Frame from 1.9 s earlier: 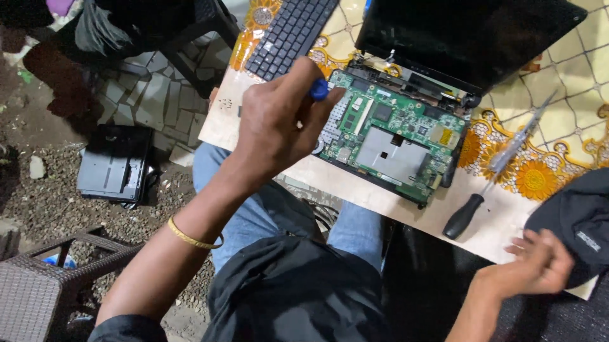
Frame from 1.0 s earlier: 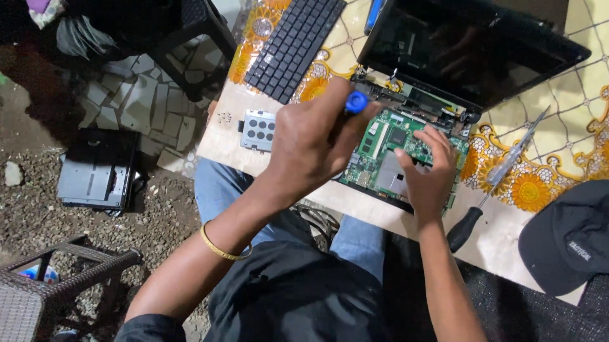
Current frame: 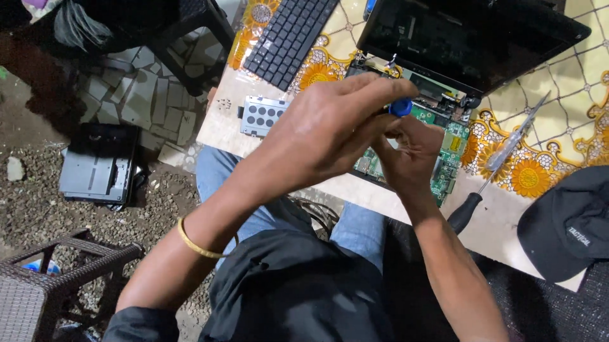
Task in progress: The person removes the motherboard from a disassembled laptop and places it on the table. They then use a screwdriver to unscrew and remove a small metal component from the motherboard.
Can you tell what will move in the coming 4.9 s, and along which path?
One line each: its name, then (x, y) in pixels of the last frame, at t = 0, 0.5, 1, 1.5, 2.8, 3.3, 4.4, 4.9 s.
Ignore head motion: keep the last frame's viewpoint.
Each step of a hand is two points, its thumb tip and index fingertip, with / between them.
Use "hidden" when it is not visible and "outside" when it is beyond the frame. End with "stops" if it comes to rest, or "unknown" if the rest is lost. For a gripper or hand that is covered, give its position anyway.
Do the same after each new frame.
blue-capped precision screwdriver: (395, 110) (390, 105) (396, 110) (382, 103) (381, 100) (375, 100) (387, 97) (383, 95)
left hand: (396, 117)/(413, 90) (404, 111)/(399, 96) (399, 120)/(408, 98) (406, 113)/(369, 110) (403, 127)/(366, 76) (410, 130)/(388, 75) (394, 118)/(375, 81) (412, 116)/(368, 85)
right hand: (366, 128)/(373, 139) (367, 119)/(380, 125) (370, 128)/(373, 137) (365, 120)/(373, 120) (363, 124)/(376, 124) (357, 122)/(365, 130) (358, 121)/(365, 114) (358, 120)/(364, 120)

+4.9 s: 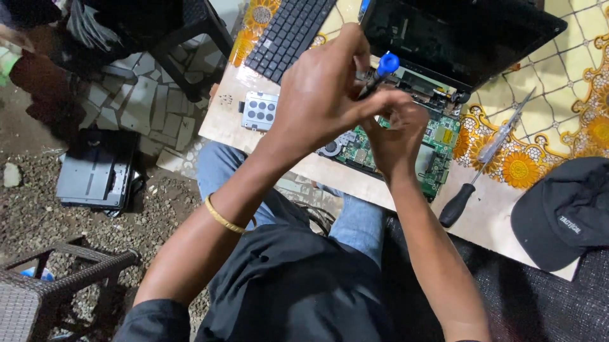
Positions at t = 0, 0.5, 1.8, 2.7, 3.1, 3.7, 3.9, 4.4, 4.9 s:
blue-capped precision screwdriver: (378, 78) (377, 76) (349, 50) (330, 57) (327, 58) (345, 38) (351, 38) (356, 36) (357, 34)
left hand: (405, 95)/(364, 66) (375, 86)/(373, 79) (375, 57)/(343, 69) (342, 47)/(328, 55) (337, 52)/(325, 60) (361, 43)/(344, 46) (371, 45)/(349, 47) (375, 41)/(354, 46) (376, 43)/(350, 51)
right hand: (355, 104)/(361, 106) (354, 101)/(357, 94) (497, 186)/(502, 182) (507, 211)/(510, 205) stops

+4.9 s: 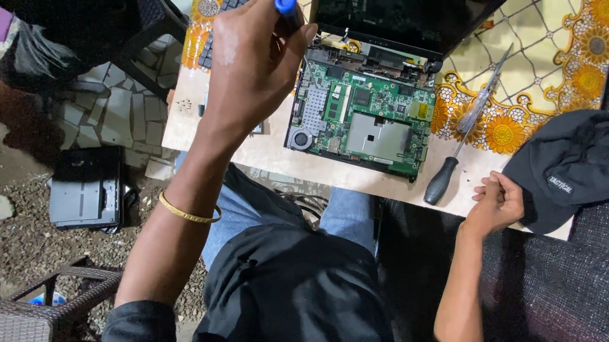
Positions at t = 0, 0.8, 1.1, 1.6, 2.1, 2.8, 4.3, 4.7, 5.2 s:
blue-capped precision screwdriver: (291, 19) (301, 19) (300, 20) (328, 12) outside outside outside outside outside
left hand: (314, 26)/(287, 39) (323, 28)/(299, 37) (321, 30)/(298, 37) (346, 22)/(320, 25) (342, 21)/(335, 27) (339, 16)/(334, 32) (345, 26)/(319, 22) (347, 25)/(330, 16) (350, 30)/(338, 31)
right hand: (495, 180)/(495, 174) (494, 180)/(495, 174) (494, 180)/(495, 173) (514, 175)/(511, 173) outside/(352, 15) outside outside outside outside

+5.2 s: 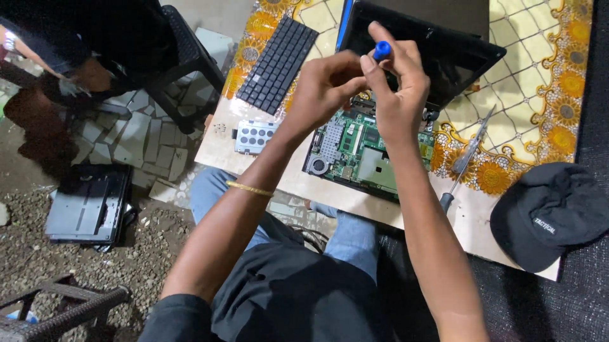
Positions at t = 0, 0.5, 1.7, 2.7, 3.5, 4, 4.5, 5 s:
blue-capped precision screwdriver: (377, 57) (368, 56) (369, 59) (368, 49) (384, 65) (227, 130) (236, 193) (238, 177)
left hand: (373, 79)/(364, 78) (366, 79)/(364, 62) (367, 84)/(360, 77) (373, 70)/(374, 61) (398, 78)/(398, 65) (236, 130)/(235, 129) (232, 183)/(236, 180) (223, 170)/(227, 171)
right hand: (366, 57)/(374, 26) (359, 64)/(366, 44) (360, 65)/(370, 47) (402, 78)/(400, 59) (365, 136)/(363, 134) (479, 225)/(471, 234) (476, 218)/(471, 237) (476, 196)/(473, 219)

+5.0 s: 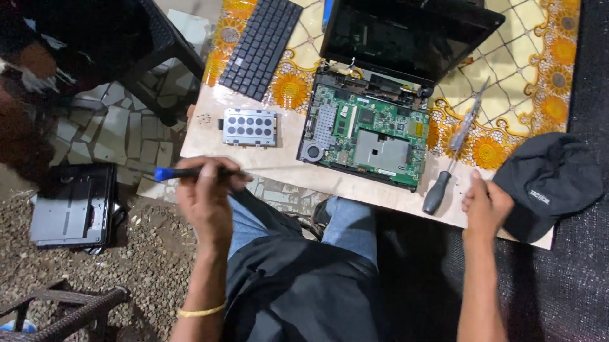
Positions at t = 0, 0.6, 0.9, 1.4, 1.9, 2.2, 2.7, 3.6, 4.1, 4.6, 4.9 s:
blue-capped precision screwdriver: (228, 172) (243, 155) (230, 160) (200, 172) (186, 224) (217, 221) (215, 222) (253, 229) (251, 194) (285, 150) (311, 177)
silver cooling fan with perforated heatsink plate: (322, 130) (322, 130) (314, 128) (316, 124) (462, 141) (310, 99) (259, 69) stops
left hand: (211, 165)/(216, 166) (239, 151)/(247, 148) (212, 161)/(218, 159) (176, 178)/(182, 173) (159, 211)/(167, 210) (194, 210)/(197, 208) (196, 209)/(199, 208) (228, 220)/(237, 221) (227, 194)/(242, 191) (295, 158)/(299, 139) (314, 183)/(310, 138)
right hand: (472, 173)/(469, 196) (354, 138)/(355, 143) (335, 132)/(336, 131) (327, 129)/(331, 126) (461, 151)/(465, 147) (321, 98)/(324, 98) (307, 121)/(305, 114) (334, 234)/(326, 236) (339, 224)/(330, 228) (341, 214)/(331, 218) (339, 215)/(331, 218)

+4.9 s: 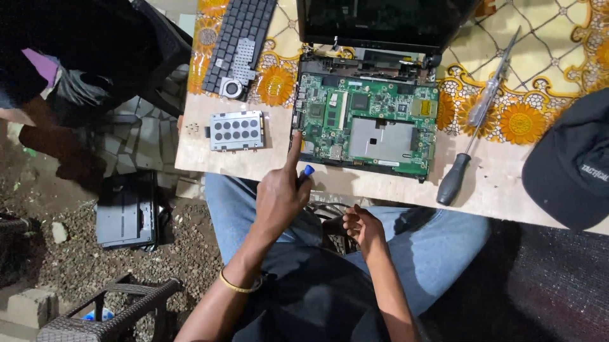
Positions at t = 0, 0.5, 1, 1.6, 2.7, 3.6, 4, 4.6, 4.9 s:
blue-capped precision screwdriver: (303, 179) (298, 178) (293, 175) (291, 174) (286, 177) (285, 177) (285, 177) (279, 176) (273, 170)
left hand: (306, 184)/(297, 137) (305, 184)/(296, 139) (300, 174)/(292, 142) (300, 173)/(295, 143) (295, 173)/(290, 141) (295, 173)/(288, 142) (295, 174)/(287, 140) (296, 171)/(290, 136) (293, 163)/(292, 136)
right hand: (355, 208)/(347, 212) (330, 205)/(324, 218) (307, 135)/(302, 130) (310, 133)/(303, 130) (422, 192)/(430, 177) (429, 203)/(434, 188) (434, 195)/(440, 175) (437, 192)/(446, 171) (437, 186)/(442, 170)

